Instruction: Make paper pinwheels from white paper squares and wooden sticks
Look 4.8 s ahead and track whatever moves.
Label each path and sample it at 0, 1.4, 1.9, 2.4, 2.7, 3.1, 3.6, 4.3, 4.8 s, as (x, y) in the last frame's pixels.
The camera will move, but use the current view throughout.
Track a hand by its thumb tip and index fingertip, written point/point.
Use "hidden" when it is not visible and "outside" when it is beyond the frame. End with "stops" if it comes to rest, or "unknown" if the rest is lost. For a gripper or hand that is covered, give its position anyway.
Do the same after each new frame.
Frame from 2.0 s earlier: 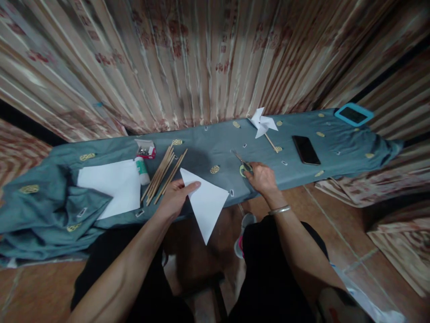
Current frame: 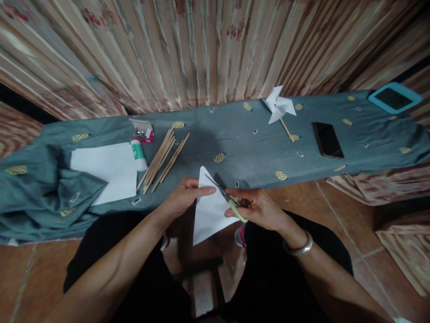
white paper square: (211, 207) (214, 192) (206, 176) (199, 178) (201, 184) (201, 189) (207, 175) (197, 168) (195, 162)
green-handled scissors: (228, 197) hidden (248, 151) (242, 150) stops
thin white paper sliver: hidden hidden hidden hidden hidden hidden hidden (220, 153) (243, 152)
left hand: (217, 192)/(216, 195) (215, 171)/(212, 175) (190, 161)/(193, 161) (187, 158)/(187, 162) (190, 162)/(190, 165) (194, 165)/(195, 169) (206, 173)/(204, 172) (187, 167)/(185, 159) (189, 166)/(187, 159)

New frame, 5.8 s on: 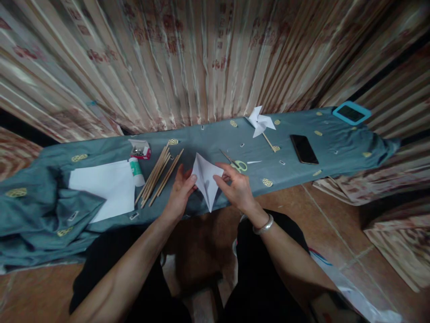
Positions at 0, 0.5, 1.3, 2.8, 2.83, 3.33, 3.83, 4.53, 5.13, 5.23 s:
white paper square: (207, 179) (206, 172) (183, 160) (182, 147) (182, 147) (183, 148) (183, 148) (186, 150) (190, 151) (189, 151)
green-handled scissors: (233, 163) (232, 162) (230, 161) (203, 187) stops
left hand: (196, 174)/(186, 164) (189, 180)/(187, 173) (179, 169)/(170, 160) (180, 159)/(170, 145) (180, 159)/(171, 146) (182, 160)/(172, 146) (182, 159)/(172, 148) (185, 161)/(177, 151) (187, 162)/(180, 153) (188, 162)/(181, 152)
right hand: (216, 176)/(214, 165) (228, 166)/(230, 159) (234, 166)/(233, 163) (213, 203)/(205, 196) stops

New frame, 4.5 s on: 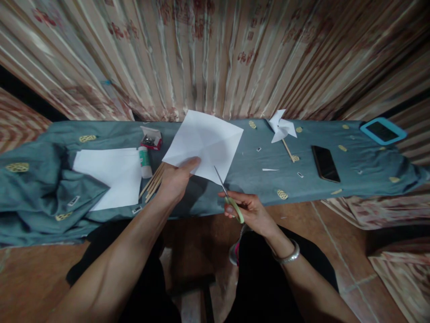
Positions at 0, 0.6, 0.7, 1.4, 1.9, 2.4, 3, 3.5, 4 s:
white paper square: (204, 146) (208, 148) (208, 149) (213, 152) (214, 154) stops
left hand: (202, 159)/(193, 146) (204, 161)/(197, 148) (205, 161)/(197, 148) (209, 164)/(202, 154) (210, 167)/(204, 156) (211, 168)/(205, 158) (211, 168)/(205, 157) (211, 168)/(207, 156) (212, 168)/(205, 153)
right hand: (223, 209)/(217, 196) (224, 208)/(217, 196) (224, 208)/(217, 196) (225, 206)/(220, 202) (222, 208)/(220, 204) (223, 205)/(220, 204) (224, 204)/(220, 203) (224, 203)/(221, 204) (223, 207)/(220, 198)

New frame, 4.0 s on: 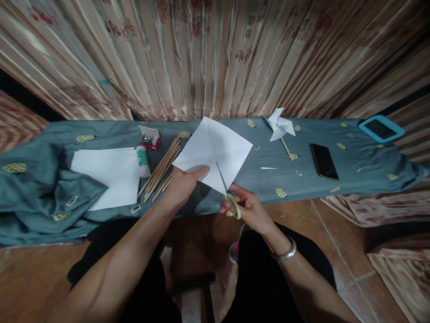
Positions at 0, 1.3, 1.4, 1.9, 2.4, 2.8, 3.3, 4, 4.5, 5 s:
white paper square: (214, 154) (236, 158) (241, 151) (215, 154) (199, 138) (204, 140) stops
green-handled scissors: (227, 192) (273, 162) (275, 161) (250, 167) (225, 198) (227, 195) stops
left hand: (210, 167)/(203, 151) (210, 165)/(216, 166) (212, 166)/(219, 164) (202, 155)/(200, 148) (181, 142)/(181, 135) (188, 144)/(188, 137) (190, 145)/(188, 137) (189, 146)/(188, 139) (186, 145)/(186, 139) (191, 147)/(191, 142)
right hand: (221, 206)/(218, 196) (255, 168)/(259, 164) (258, 164)/(262, 162) (236, 172)/(236, 167) (225, 210)/(214, 206) (226, 208)/(216, 203) (225, 209)/(215, 202) (222, 211)/(214, 201) (221, 209)/(215, 201) (222, 208)/(216, 200)

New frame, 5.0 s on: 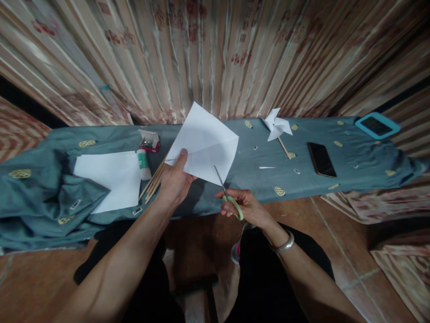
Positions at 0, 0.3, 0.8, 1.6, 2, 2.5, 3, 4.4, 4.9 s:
white paper square: (204, 144) (203, 144) (205, 146) (210, 150) stops
left hand: (190, 149)/(190, 144) (190, 149)/(189, 144) (191, 150)/(190, 144) (196, 153)/(196, 149) (197, 153)/(196, 147) (199, 155)/(197, 152) stops

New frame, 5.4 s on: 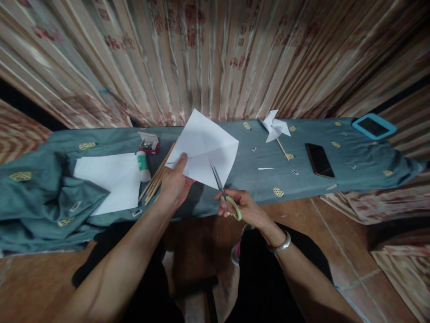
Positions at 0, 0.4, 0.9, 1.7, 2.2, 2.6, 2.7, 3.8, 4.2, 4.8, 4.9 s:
white paper square: (203, 150) (201, 154) (222, 192) (213, 161) (205, 156) (197, 151) (197, 151) (197, 152) (197, 151) (199, 153) (200, 153)
green-handled scissors: (224, 193) (259, 176) (254, 176) (244, 166) (222, 195) (222, 196) (222, 196) (220, 193) stops
left hand: (191, 153)/(188, 149) (187, 155)/(186, 149) (213, 178)/(212, 176) (218, 172)/(209, 158) unknown
right hand: (218, 207)/(217, 203) (254, 185)/(248, 183) (243, 188)/(243, 180) (230, 172)/(231, 168) (217, 207)/(214, 206) (216, 206)/(212, 207) (216, 206)/(212, 206) (214, 210)/(211, 203) stops

